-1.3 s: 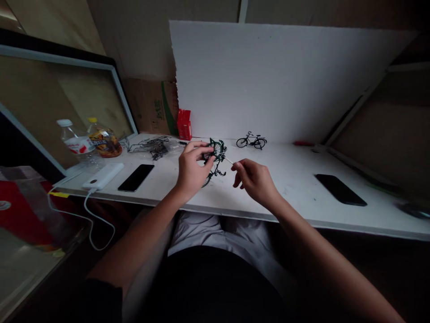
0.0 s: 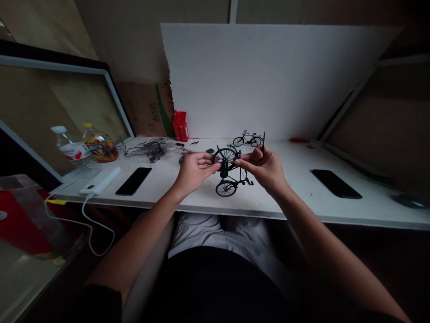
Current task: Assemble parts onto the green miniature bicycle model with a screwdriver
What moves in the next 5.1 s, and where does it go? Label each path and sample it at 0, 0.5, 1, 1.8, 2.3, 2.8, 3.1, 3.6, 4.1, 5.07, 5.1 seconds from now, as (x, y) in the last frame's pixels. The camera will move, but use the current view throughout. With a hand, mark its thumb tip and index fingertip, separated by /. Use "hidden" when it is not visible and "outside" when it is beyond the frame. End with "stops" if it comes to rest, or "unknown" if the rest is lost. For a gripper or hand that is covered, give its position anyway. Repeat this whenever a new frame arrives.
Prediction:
green miniature bicycle: (228, 171) (231, 174) (228, 176) (229, 180) (232, 178) (231, 181) (232, 183) (232, 182) (222, 154) (228, 157) (228, 158)
small black-handled screwdriver: (263, 145) (266, 144) (263, 145) (262, 145) (263, 145) (261, 146) (258, 147) (257, 148) (264, 146) (278, 143) (278, 143)
left hand: (224, 166)/(219, 160) (222, 160)/(217, 153) (217, 154)/(217, 148) (221, 158)/(221, 152) (223, 159)/(222, 153) (223, 156)/(220, 157) (224, 158)/(222, 160) (228, 171)/(224, 167) (209, 150)/(205, 144) (216, 159)/(212, 148) (217, 161)/(212, 148)
right hand: (237, 161)/(258, 158) (240, 159)/(258, 155) (240, 160)/(256, 154) (237, 167)/(256, 158) (238, 164)/(257, 157) (237, 165)/(255, 157) (235, 167)/(250, 156) (235, 165)/(252, 159) (242, 161)/(258, 156) (250, 151)/(273, 152) (250, 150)/(273, 152)

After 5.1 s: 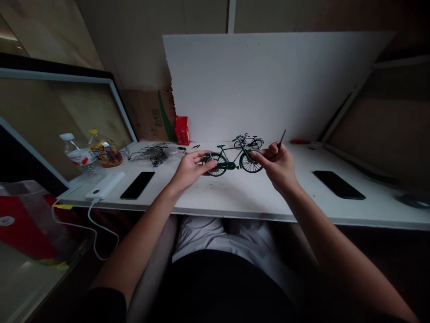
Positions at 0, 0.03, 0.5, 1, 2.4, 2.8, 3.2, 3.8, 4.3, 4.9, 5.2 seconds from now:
small black-handled screwdriver: (279, 145) (279, 145) (276, 143) (265, 145) (264, 162) (263, 163) (261, 163) (261, 157) (260, 155) (274, 159) (278, 160)
left hand: (218, 163)/(214, 152) (219, 164)/(215, 152) (223, 168)/(217, 151) (221, 170)/(221, 152) (227, 167)/(226, 161) (227, 167)/(227, 159) (229, 170)/(226, 159) (231, 173)/(232, 160) (229, 167)/(225, 157) (229, 165)/(224, 161) (234, 172)/(238, 170)
right hand: (252, 154)/(274, 155) (252, 153)/(274, 155) (264, 145)/(269, 152) (244, 165)/(247, 155) (233, 169)/(245, 163) (234, 170)/(243, 162) (232, 170)/(241, 163) (232, 170)/(253, 169) (233, 169)/(253, 166) (240, 165)/(263, 166) (241, 166)/(265, 168)

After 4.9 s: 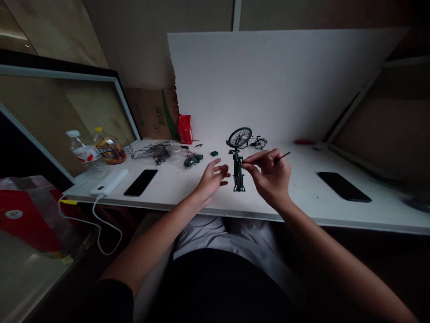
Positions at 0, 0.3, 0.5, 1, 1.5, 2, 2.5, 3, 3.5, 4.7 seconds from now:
green miniature bicycle: (238, 160) (237, 162) (238, 160) (241, 164) (238, 164) (230, 163) (231, 167) (223, 168) stops
small black-handled screwdriver: (278, 159) (282, 160) (284, 158) (291, 155) (263, 156) (266, 154) (263, 157) (260, 159) (266, 157) (258, 161)
left hand: (231, 164)/(227, 161) (236, 171)/(241, 170) (234, 167)/(236, 166) (235, 167)/(237, 167) (232, 162)/(230, 159) (223, 161)/(222, 158) (225, 165)/(224, 161) (219, 165)/(217, 159) (218, 163)/(216, 161) (223, 173)/(229, 165)
right hand: (243, 164)/(267, 166) (245, 165)/(268, 167) (246, 163)/(270, 165) (254, 157)/(276, 162) (241, 164)/(256, 168) (245, 164)/(258, 165) (241, 165)/(249, 166) (243, 159)/(252, 163) (241, 164)/(259, 163) (238, 167)/(244, 164)

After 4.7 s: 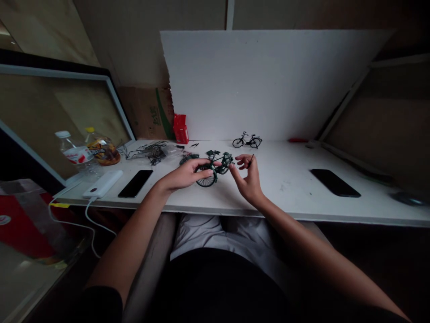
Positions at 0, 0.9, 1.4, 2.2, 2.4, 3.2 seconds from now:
green miniature bicycle: (214, 167) (211, 162) (210, 161) (208, 158) stops
left hand: (217, 172)/(223, 164) (207, 158)/(206, 158) (206, 154)/(206, 155) (202, 152)/(202, 153) stops
right hand: (232, 166)/(238, 163) (240, 158)/(249, 163) (238, 157)/(249, 162) (230, 166)/(243, 167) (229, 166)/(244, 166) (234, 163)/(247, 163)

